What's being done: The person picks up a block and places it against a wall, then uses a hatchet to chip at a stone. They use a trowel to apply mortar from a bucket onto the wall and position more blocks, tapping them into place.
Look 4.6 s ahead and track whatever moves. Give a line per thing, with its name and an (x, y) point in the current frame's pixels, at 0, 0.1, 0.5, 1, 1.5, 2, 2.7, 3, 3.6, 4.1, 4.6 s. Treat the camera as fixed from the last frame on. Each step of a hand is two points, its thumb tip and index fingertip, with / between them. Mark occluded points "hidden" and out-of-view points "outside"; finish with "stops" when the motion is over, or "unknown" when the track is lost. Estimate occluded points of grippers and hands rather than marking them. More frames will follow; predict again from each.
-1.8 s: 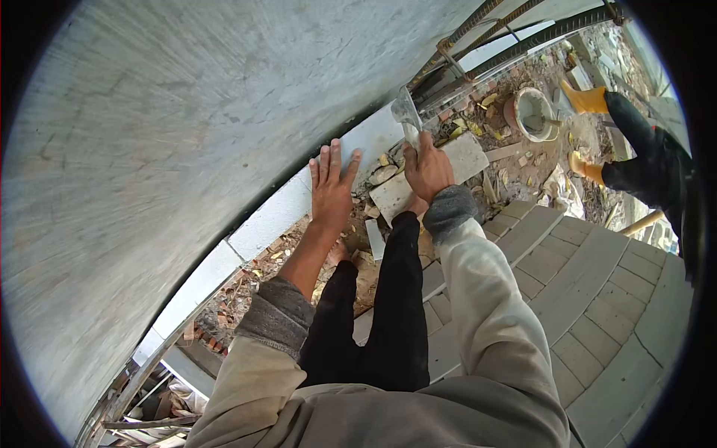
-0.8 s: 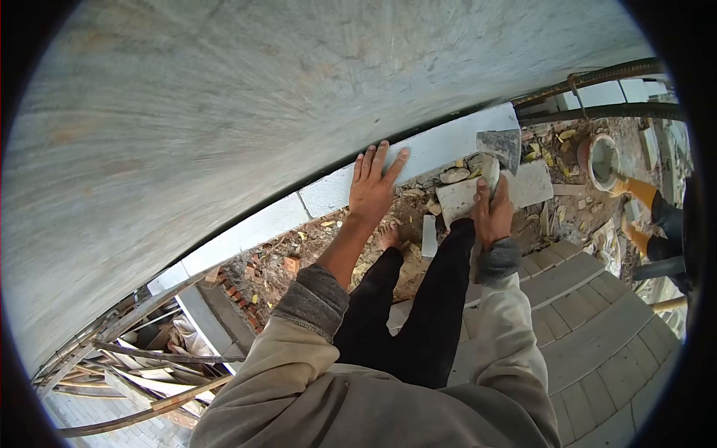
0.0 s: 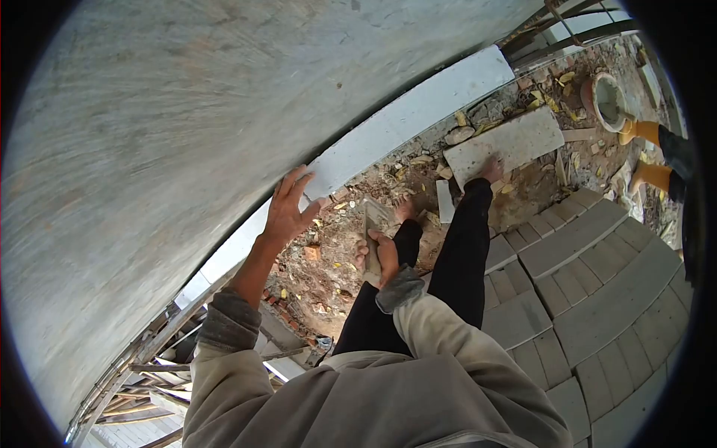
hatchet with wooden handle: (374, 230) (356, 232) (347, 219) (353, 218) (477, 137) (483, 115) (490, 107) (478, 116) (382, 168) (359, 191) (354, 192)
left hand: (318, 202)/(311, 169) (314, 191)/(305, 166) (312, 188)/(304, 164) (312, 188)/(305, 164) (407, 151)/(412, 104) (399, 138)/(418, 96) (399, 136)/(419, 94) (398, 141)/(418, 99) (300, 185)/(287, 174) stops
right hand: (372, 230)/(362, 236) (354, 230)/(344, 235) (344, 218)/(335, 222) (353, 215)/(339, 216) (459, 205)/(483, 179) (473, 173)/(494, 150) (483, 169)/(505, 141) (473, 183)/(493, 156) (392, 210)/(406, 194) (376, 227)/(386, 207) (371, 230)/(386, 213)

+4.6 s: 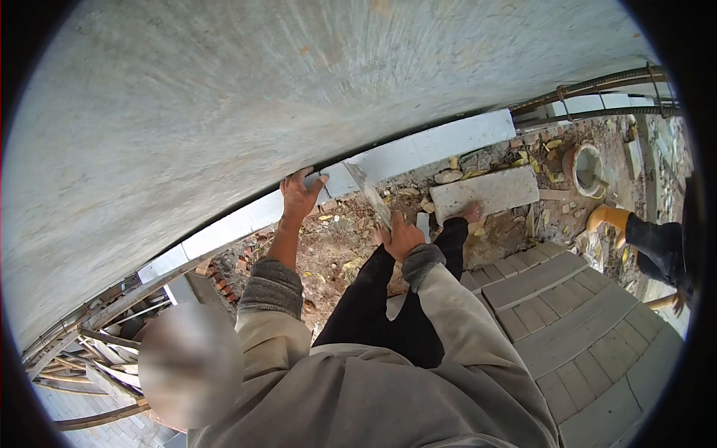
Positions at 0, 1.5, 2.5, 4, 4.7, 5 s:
hatchet with wooden handle: (372, 196) (580, 201) (568, 178) (521, 154) (580, 213) (613, 140)
left hand: (328, 181)/(312, 171) (484, 155)/(487, 113) (473, 153)/(478, 113) (476, 155)/(473, 115) (578, 157)/(581, 139) (588, 119)/(584, 101)
right hand: (380, 231)/(394, 219) (580, 191)/(579, 193) (563, 171)/(560, 174) (525, 167)/(524, 158) (574, 221)/(573, 221) (609, 159)/(614, 151)

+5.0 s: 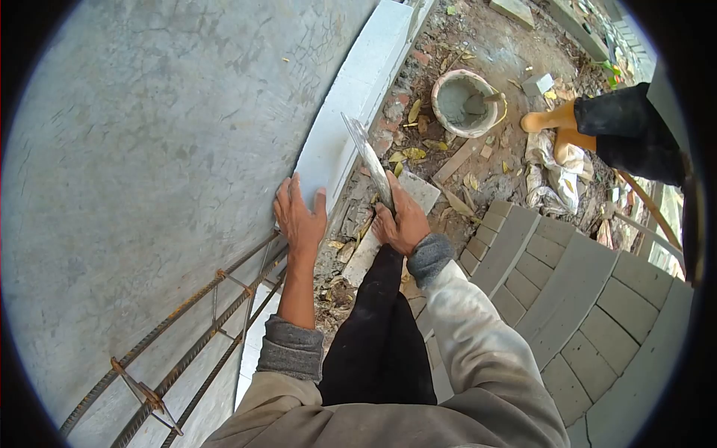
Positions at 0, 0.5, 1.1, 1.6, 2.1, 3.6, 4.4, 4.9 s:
hatchet with wooden handle: (372, 162) (365, 113) (414, 74) (388, 65) (400, 64) (479, 266) (504, 171) (511, 122)
left hand: (317, 191)/(294, 175) (314, 188)/(297, 176) (313, 189)/(298, 177) (314, 189)/(299, 176) (333, 150)/(312, 139) (377, 101)/(363, 80) (395, 62)/(381, 48) (402, 52)/(377, 53)
right hand: (381, 207)/(390, 172) (370, 144)/(378, 117) (414, 72)/(401, 80) (387, 81)/(400, 83) (402, 83)/(414, 84) (477, 274)/(479, 281) (506, 171)/(508, 176) (517, 121)/(527, 117)

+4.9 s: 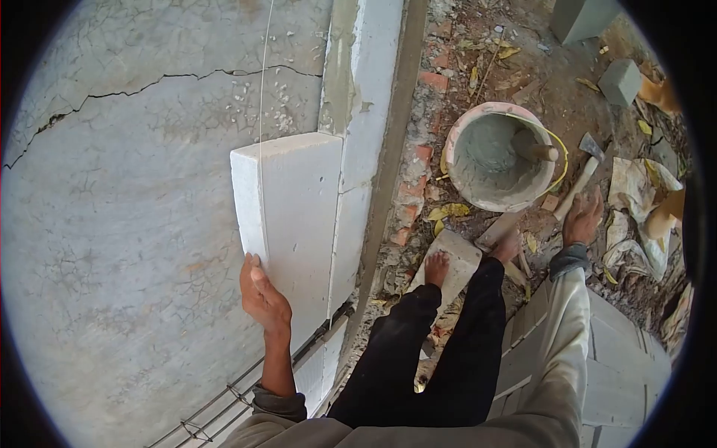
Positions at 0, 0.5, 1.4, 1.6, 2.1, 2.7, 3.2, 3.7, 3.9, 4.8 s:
mortar trowel: (531, 147) (523, 156) (510, 175) (485, 152) (337, 139) (387, 142) (376, 183) (431, 137) (382, 136) (459, 195)
left hand: (262, 269)/(253, 257) (261, 262)/(253, 257) (272, 261)/(253, 256) stops
right hand: (578, 195)/(597, 185) (524, 177)/(527, 173) (519, 221)/(525, 206) (503, 210)/(502, 196) (392, 177)/(379, 145) (414, 196)/(414, 166) (420, 243)/(411, 208) (459, 202)/(466, 177) (423, 191)/(428, 166) (476, 237)/(476, 207)

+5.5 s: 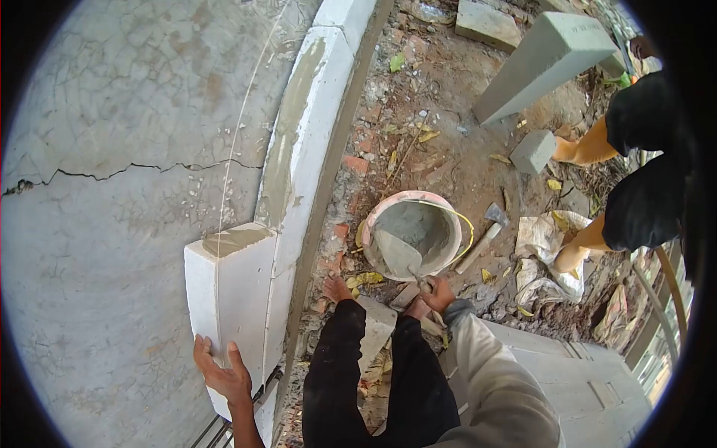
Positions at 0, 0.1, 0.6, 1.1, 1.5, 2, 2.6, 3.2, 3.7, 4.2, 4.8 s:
mortar trowel: (402, 256) (405, 253) (363, 4) (410, 226) (420, 240) (419, 247) (425, 230) (442, 142) (424, 89) outside (386, 114)
pink mortar bucket with yellow handle: (411, 235) (411, 235) (411, 235) (411, 235) (406, 231) (411, 235) (424, 194) (442, 102) (410, 75) (403, 106) (390, 146)
left hand: (229, 345)/(206, 340) (229, 345)/(205, 341) (226, 347)/(205, 341) (312, 348)/(300, 337) (369, 245)/(357, 240) (416, 209)/(420, 198) (385, 203)/(392, 189) (407, 124)/(407, 122) (390, 103)/(390, 99) (391, 143)/(386, 139) (385, 185)/(380, 176)
right hand: (420, 293)/(421, 283) (426, 297)/(423, 289) (376, 61)/(379, 42) (427, 273)/(430, 255) (429, 252)/(432, 239) (425, 280)/(430, 272) (436, 258)/(440, 238) (471, 179)/(466, 177) (463, 115)/(456, 117) outside (446, 127)/(430, 107)

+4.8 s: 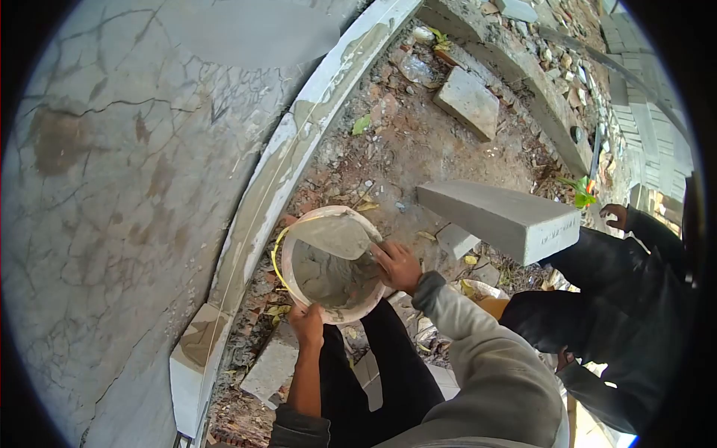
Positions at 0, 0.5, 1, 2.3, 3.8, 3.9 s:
mortar trowel: (338, 237) (352, 296) (345, 248) (346, 305) (411, 252) (403, 265)
pink mortar bucket with yellow handle: (334, 264) (319, 281) (317, 279) (310, 300) (357, 258) (363, 255)
left hand: (324, 304)/(322, 293) (306, 310)/(306, 302) (311, 312)/(310, 310) (313, 325)/(312, 315) (337, 303)/(334, 293) (340, 299)/(338, 288)
right hand: (386, 265)/(379, 246) (385, 318)/(380, 301) (387, 304)/(388, 281) (386, 319)/(379, 306) (459, 275)/(458, 267) (439, 270)/(439, 264)

